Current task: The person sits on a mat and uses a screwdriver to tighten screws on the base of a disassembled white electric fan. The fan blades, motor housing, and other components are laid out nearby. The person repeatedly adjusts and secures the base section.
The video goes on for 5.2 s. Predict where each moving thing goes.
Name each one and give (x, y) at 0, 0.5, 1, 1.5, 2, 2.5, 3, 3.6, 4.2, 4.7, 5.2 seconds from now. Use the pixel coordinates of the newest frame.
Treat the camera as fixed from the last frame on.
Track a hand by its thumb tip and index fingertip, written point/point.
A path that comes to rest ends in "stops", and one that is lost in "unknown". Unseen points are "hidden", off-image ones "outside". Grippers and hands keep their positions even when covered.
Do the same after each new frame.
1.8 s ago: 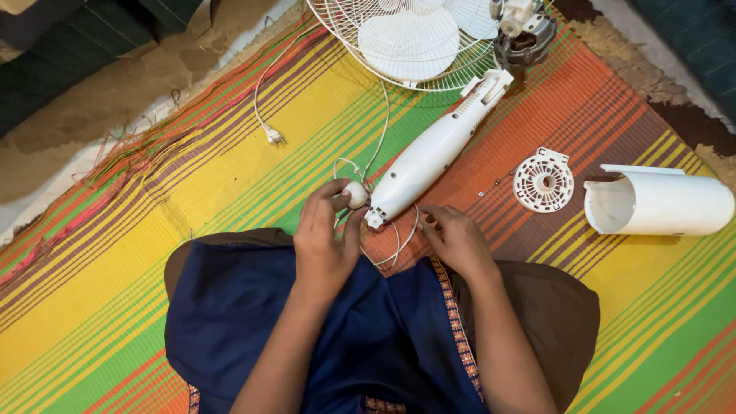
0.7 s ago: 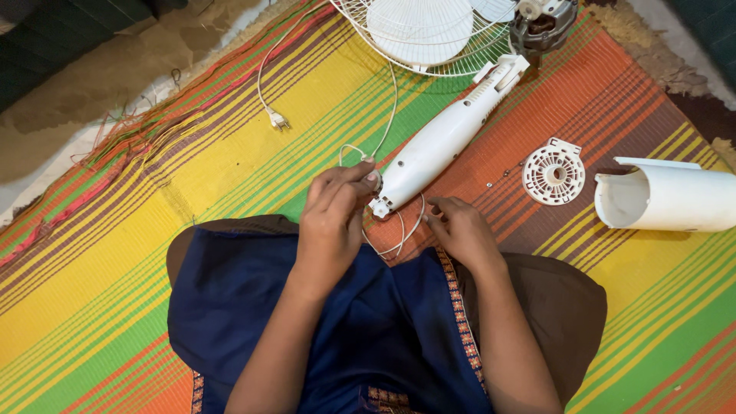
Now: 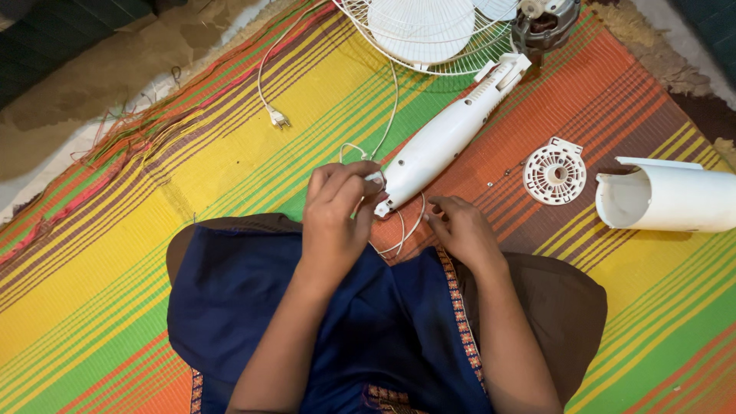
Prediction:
screwdriver with stars-and-stripes handle: (374, 184) (379, 187) (390, 192) (388, 183) (382, 194) (380, 186) (387, 193) (384, 192) (388, 189) (390, 191) (384, 196)
left hand: (378, 198)/(373, 188) (373, 203)/(385, 178) (389, 210)/(392, 201) (378, 205)/(379, 144) (386, 226)/(379, 193) (389, 219)/(385, 191) (387, 218)/(383, 188) (386, 215)/(383, 185) stops
right hand: (429, 215)/(431, 200) (427, 216)/(431, 201) (427, 216)/(429, 200) (405, 218)/(378, 188) (370, 190)/(403, 186) (367, 205)/(380, 183) (367, 181)/(396, 187) (370, 210)/(392, 196) (366, 214)/(385, 197) (378, 201)/(417, 199) (376, 215)/(401, 195)

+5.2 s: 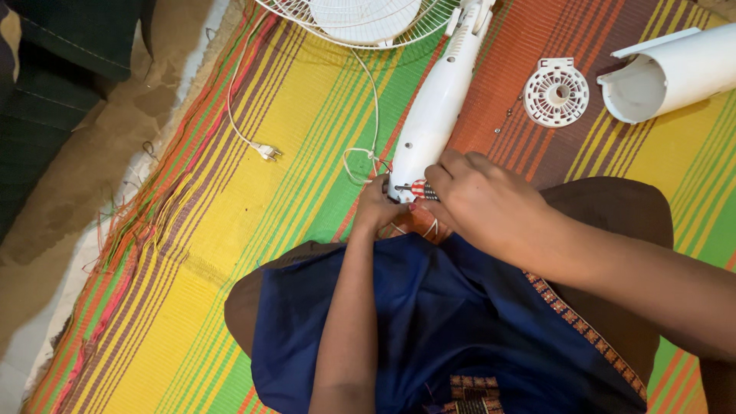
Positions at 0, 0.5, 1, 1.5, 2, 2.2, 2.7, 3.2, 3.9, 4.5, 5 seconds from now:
screwdriver with stars-and-stripes handle: (423, 190) (431, 189) (518, 164) (454, 199) (437, 208) (431, 207) (429, 204) (431, 215) (434, 229) (429, 223) (434, 226)
left hand: (414, 208)/(389, 177) (414, 208)/(390, 177) (419, 204)/(391, 169) (416, 206)/(391, 171) (418, 209)/(391, 173) (418, 210)/(393, 176) (418, 209)/(395, 178) (447, 206)/(420, 171) (450, 215)/(438, 215) (451, 216)/(437, 217) (452, 222)/(435, 220)
right hand: (423, 211)/(438, 183) (436, 213)/(446, 182) (533, 178)/(548, 153) (471, 218)/(475, 193) (453, 225)/(451, 203) (446, 226)/(444, 204) (444, 226)/(441, 205) (429, 178)/(449, 194) (426, 242)/(456, 227) (429, 245)/(449, 228) (450, 255)/(449, 229)

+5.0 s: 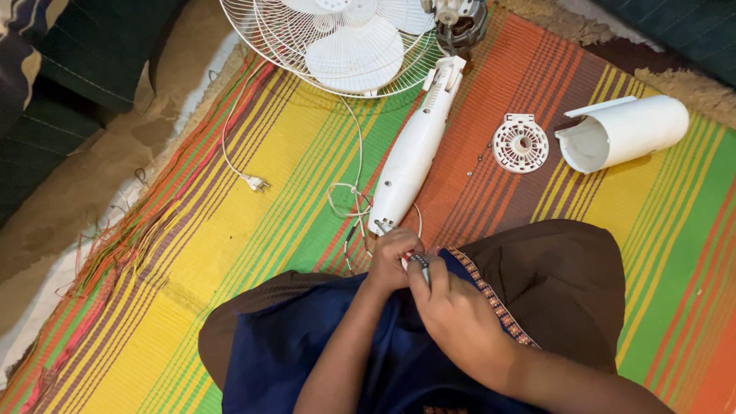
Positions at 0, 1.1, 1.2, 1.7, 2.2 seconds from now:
screwdriver with stars-and-stripes handle: (412, 260) (407, 258) (405, 258) (409, 257) (411, 243)
left hand: (428, 257)/(412, 255) (427, 252)/(405, 254) (425, 250)/(409, 251) (421, 256)/(413, 249) (386, 252)/(371, 225)
right hand: (426, 288)/(425, 263) (424, 295)/(420, 259) (409, 288)/(430, 259) (425, 293)/(416, 264) (414, 259)/(431, 237)

